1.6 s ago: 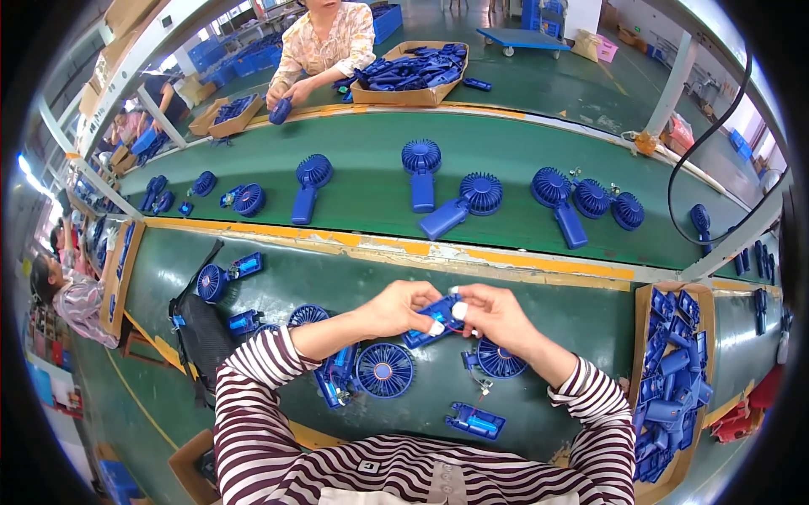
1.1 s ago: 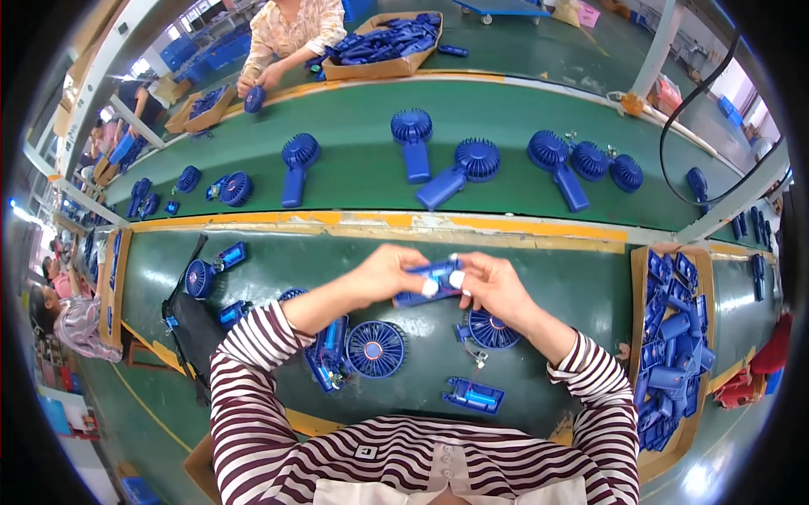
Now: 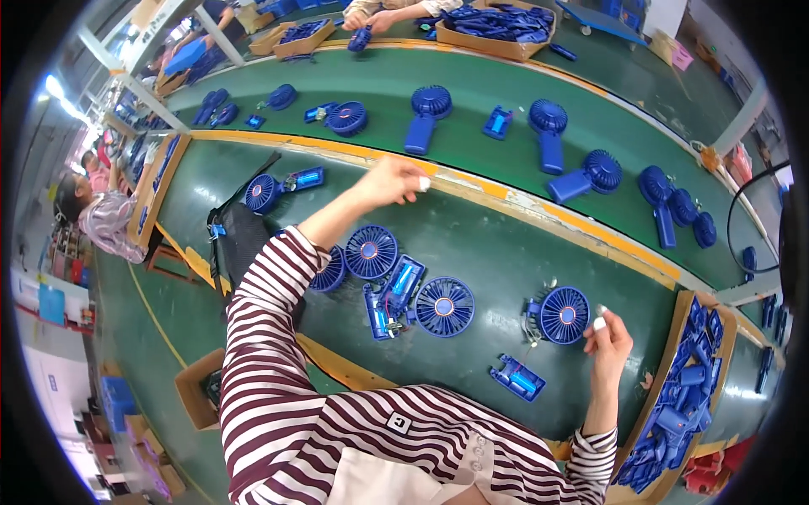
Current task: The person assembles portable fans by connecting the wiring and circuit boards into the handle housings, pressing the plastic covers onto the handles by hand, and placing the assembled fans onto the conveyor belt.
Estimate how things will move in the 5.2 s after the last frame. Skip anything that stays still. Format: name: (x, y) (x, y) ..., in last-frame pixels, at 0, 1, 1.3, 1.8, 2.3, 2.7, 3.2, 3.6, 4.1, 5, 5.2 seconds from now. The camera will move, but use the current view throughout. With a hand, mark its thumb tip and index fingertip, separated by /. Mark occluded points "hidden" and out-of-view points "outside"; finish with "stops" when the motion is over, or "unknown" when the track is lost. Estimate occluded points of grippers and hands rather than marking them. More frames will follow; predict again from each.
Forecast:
blue fan with wired handle housing: (564, 316) (564, 316) (564, 316) (560, 319) (599, 325) (592, 331) (585, 331) (600, 339) (638, 325) (575, 333) (576, 327)
blue fan with wired handle housing: (345, 119) (332, 187) (332, 217) stops
left hand: (426, 184)/(427, 180) (344, 210)/(326, 165) (342, 229)/(328, 190) (511, 417)/(535, 398) (509, 350)/(522, 320) (515, 334)/(527, 298) (523, 324)/(527, 284) (524, 344)/(522, 319) (533, 335)/(541, 341) (541, 367)/(544, 356) (545, 356)/(545, 350)
right hand: (600, 320)/(598, 308) (586, 339)/(593, 328) (588, 327)/(596, 316) (553, 325)/(590, 297) (593, 328)/(629, 303) (574, 339)/(622, 311) (569, 343)/(622, 317) (587, 351)/(635, 332) (624, 344)/(650, 320) (578, 336)/(581, 313) (580, 332)/(582, 308)

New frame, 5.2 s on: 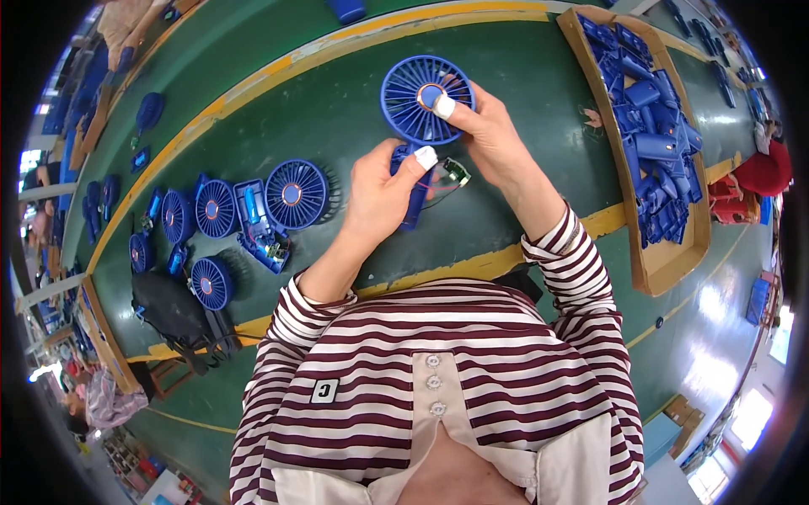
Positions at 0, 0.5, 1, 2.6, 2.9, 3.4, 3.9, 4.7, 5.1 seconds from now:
blue fan with wired handle housing: (427, 101) (409, 99) (415, 119) (408, 111) (407, 112) (404, 115) (404, 117) (413, 114) (415, 113)
left hand: (428, 157)/(428, 152) (401, 135)/(418, 146) (407, 157)/(423, 165) (397, 146)/(417, 147) (393, 143)/(419, 144) (388, 149)/(413, 148) (388, 152)/(412, 151) (420, 163)/(427, 159) (418, 164)/(427, 162)
right hand: (439, 102)/(430, 83) (438, 149)/(438, 132) (427, 167)/(425, 155) (441, 166)/(437, 158) (444, 151)/(439, 142) (440, 157)/(433, 148) (440, 160)/(431, 151) (437, 170)/(427, 155) (436, 171)/(426, 157)

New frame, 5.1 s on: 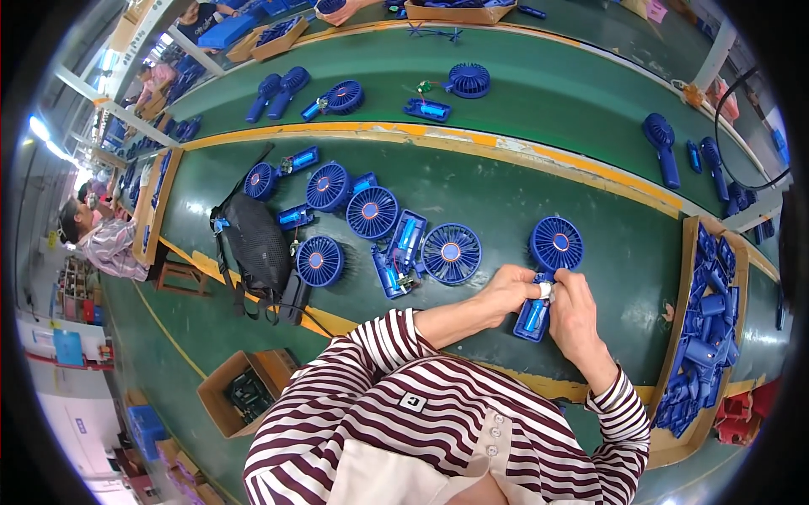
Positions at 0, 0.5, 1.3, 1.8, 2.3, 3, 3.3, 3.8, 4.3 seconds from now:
blue fan with wired handle housing: (556, 245) (554, 244) (533, 210) (544, 229) (535, 235) (544, 251) (556, 246) (554, 252) (547, 245)
blue fan with wired handle housing: (468, 81) (468, 81) (468, 81) (468, 81) (468, 81) (483, 120) (450, 199) (457, 204) (457, 204)
blue fan with wired handle housing: (343, 97) (343, 97) (343, 97) (343, 97) (343, 97) (343, 97) (343, 97) (438, 96) (364, 192)
left hand: (544, 288)/(550, 289) (539, 281)/(542, 287) (542, 259)/(546, 250) (547, 275)/(553, 263) (537, 280)/(542, 276) (547, 292)/(552, 291) (553, 286)/(556, 277) (557, 295)/(557, 299) (531, 306)/(535, 291)
right hand: (555, 301)/(557, 288) (552, 298)/(553, 293) (546, 299)/(578, 270) (550, 293)/(570, 265) (543, 199)/(551, 171) (480, 182)/(498, 160) (442, 275)/(441, 231) (439, 117)/(443, 75) (384, 202)/(388, 172)

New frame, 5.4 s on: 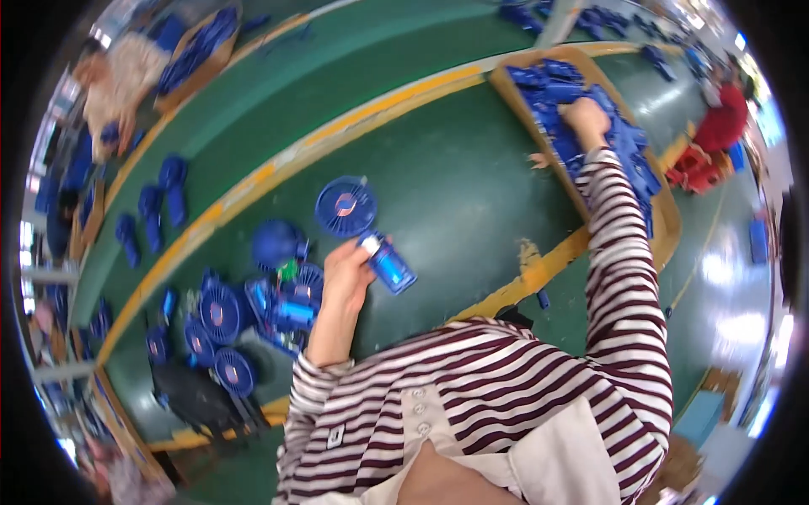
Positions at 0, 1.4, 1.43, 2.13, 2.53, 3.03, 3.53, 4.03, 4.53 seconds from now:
blue fan with wired handle housing: (346, 208) (351, 213) (351, 213) (357, 213) (350, 213) (340, 206) (349, 203) (350, 203) (323, 137)
blue plastic handle cover: (571, 106) (405, 254) (405, 254) (416, 258) (414, 257) (404, 255) (408, 253) (408, 252) (390, 169)
left hand: (370, 244)/(376, 237) (364, 233)/(388, 234) (365, 233)/(389, 234) (394, 239)/(402, 236) (386, 236)/(397, 233) (374, 236)/(390, 226) (385, 240)/(394, 224) (399, 246)/(395, 222) (372, 233)/(361, 214)
right hand: (561, 109)/(575, 111) (396, 273)/(400, 236) (396, 273)/(400, 236) (400, 276)/(403, 235) (395, 283)/(404, 236) (397, 272)/(397, 264) (393, 273)/(402, 260) (395, 268)/(399, 260) (384, 182)/(380, 168)

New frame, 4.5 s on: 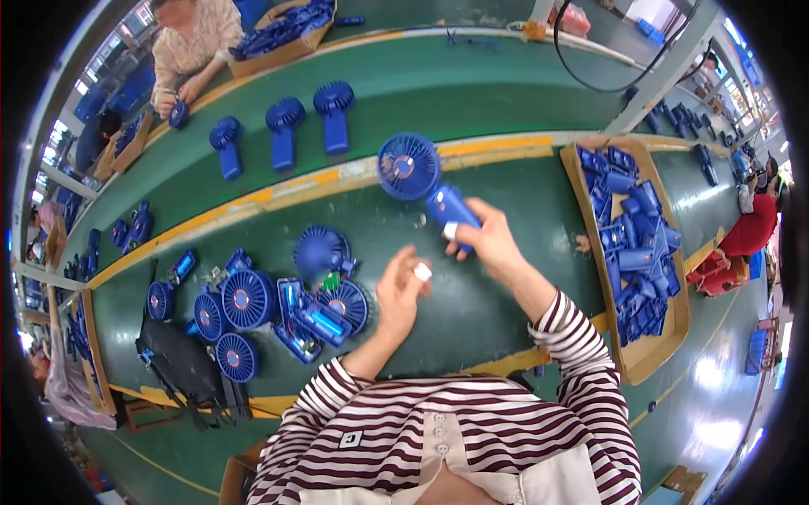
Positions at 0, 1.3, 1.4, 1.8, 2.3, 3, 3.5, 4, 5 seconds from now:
blue fan with wired handle housing: (410, 168) (469, 82) stops
blue fan with wired handle housing: (321, 254) (316, 259) (317, 260) (424, 254) (420, 261) (462, 215) (473, 219) (438, 237) (405, 225)
blue plastic handle cover: (453, 215) (501, 100) stops
left hand: (423, 271)/(416, 250) (454, 285)/(452, 273) (454, 283)/(451, 272) (422, 270)/(465, 265) (465, 330)/(474, 333) (457, 325)/(468, 323) (422, 281)/(429, 288) (444, 310)/(442, 289) (404, 256)/(415, 267)
right hand: (451, 229)/(449, 213) (347, 317)/(330, 266) (379, 263)/(376, 220) (459, 316)/(456, 267) (438, 288)/(433, 231) (478, 230)/(449, 212) (512, 223)/(471, 221) (458, 255)/(445, 247) (456, 286)/(455, 268)

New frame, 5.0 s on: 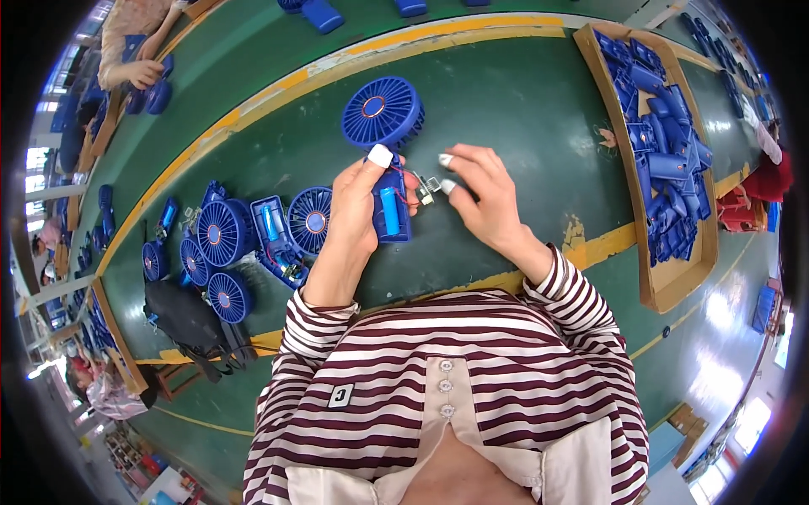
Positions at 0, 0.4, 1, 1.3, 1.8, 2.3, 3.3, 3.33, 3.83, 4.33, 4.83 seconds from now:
blue fan with wired handle housing: (383, 115) (425, 136) (390, 124) (393, 125) (384, 118) (383, 121) (373, 128) (372, 127) (377, 127) (385, 129) (410, 139)
left hand: (382, 150)/(399, 161) (418, 178)/(432, 185) (393, 168)/(414, 164) (397, 171)/(418, 165) (399, 170)/(415, 169) (397, 166)/(407, 169) (387, 169)/(400, 175) (387, 169)/(400, 175) (386, 167)/(404, 170) (384, 167)/(413, 172) (401, 183)/(423, 181)
right hand: (453, 180)/(448, 158) (427, 198)/(416, 186) (436, 204)/(431, 199) (441, 203)/(435, 198) (427, 176)/(439, 156) (432, 180)/(429, 163) (417, 175)/(418, 172) (417, 175)/(418, 173) (420, 165)/(420, 168) (453, 188)/(442, 169) (427, 201)/(416, 189)

